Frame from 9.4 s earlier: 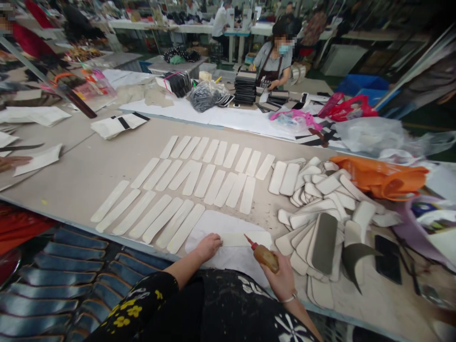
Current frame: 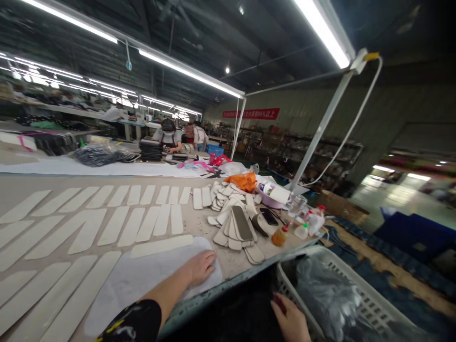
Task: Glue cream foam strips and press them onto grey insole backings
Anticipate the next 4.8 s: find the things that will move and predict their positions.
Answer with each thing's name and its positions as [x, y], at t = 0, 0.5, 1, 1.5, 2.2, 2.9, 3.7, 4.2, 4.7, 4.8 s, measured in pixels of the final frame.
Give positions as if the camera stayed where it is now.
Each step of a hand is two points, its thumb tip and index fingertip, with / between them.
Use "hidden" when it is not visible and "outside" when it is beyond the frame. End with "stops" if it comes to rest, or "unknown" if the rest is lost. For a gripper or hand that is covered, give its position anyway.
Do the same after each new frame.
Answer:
grey insole backing: [242, 222] [242, 222] [239, 221] [223, 234] [192, 273] stops
cream foam strip: [177, 219] [177, 219] [177, 219] [177, 219] [177, 219] [177, 219] [177, 219] [176, 219] [194, 214] [201, 215]
left hand: [214, 269]/[219, 261] [216, 267]/[219, 261] [214, 269]/[219, 260] [187, 238]/[190, 233] [146, 263]/[146, 260] [141, 253]/[138, 258] [176, 230]/[175, 233] [176, 234]/[176, 235] [190, 215]/[190, 215] [196, 213]/[196, 215]
right hand: [274, 299]/[273, 294] [248, 246]/[252, 239] [242, 237]/[242, 235] [242, 239]/[240, 236] [217, 260]/[217, 260] [222, 252]/[220, 249] [223, 252]/[220, 249] unknown

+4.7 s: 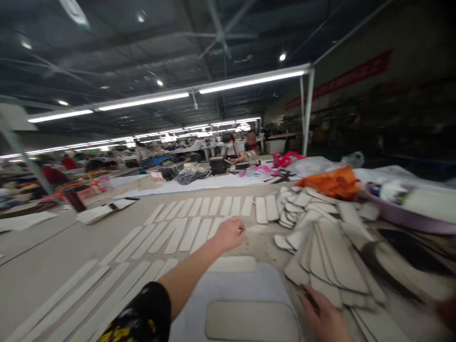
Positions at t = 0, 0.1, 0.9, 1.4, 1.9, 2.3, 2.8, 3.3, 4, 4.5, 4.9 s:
cream foam strip: [253, 229] [260, 232] [253, 300] [247, 313] [255, 321] [254, 323] [248, 323] [248, 323] [248, 322] [248, 319] [249, 318]
left hand: [241, 235]/[242, 234] [244, 235]/[245, 237] [219, 298]/[217, 303] [216, 311]/[209, 322] [209, 318]/[207, 324] [208, 323]/[208, 317] [210, 335]/[217, 327] stops

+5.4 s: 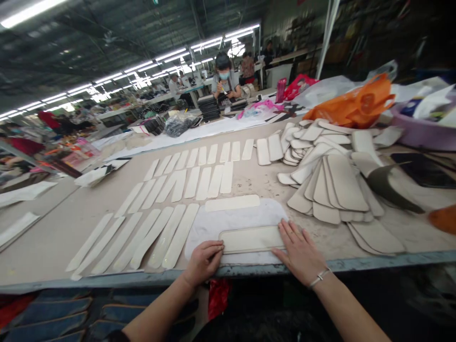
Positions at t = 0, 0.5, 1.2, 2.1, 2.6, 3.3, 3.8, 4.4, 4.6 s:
grey insole backing: [346, 182] [346, 182] [346, 182] [346, 182] [346, 182] [353, 178] [292, 225] [257, 239] [257, 238]
left hand: [218, 253]/[223, 250] [271, 271]/[266, 237] [234, 256]/[236, 232] [240, 230]/[240, 220] [335, 191]/[327, 189] [356, 195]/[352, 192] [272, 223]/[267, 224] [231, 236]/[230, 227] [236, 256]/[234, 230]
right hand: [273, 249]/[279, 225] [273, 250]/[278, 226] [256, 268]/[258, 234] [370, 222]/[365, 210] [351, 228]/[359, 217] [360, 226]/[356, 226] [351, 223]/[365, 213] [299, 239]/[292, 229] [295, 238]/[291, 229]

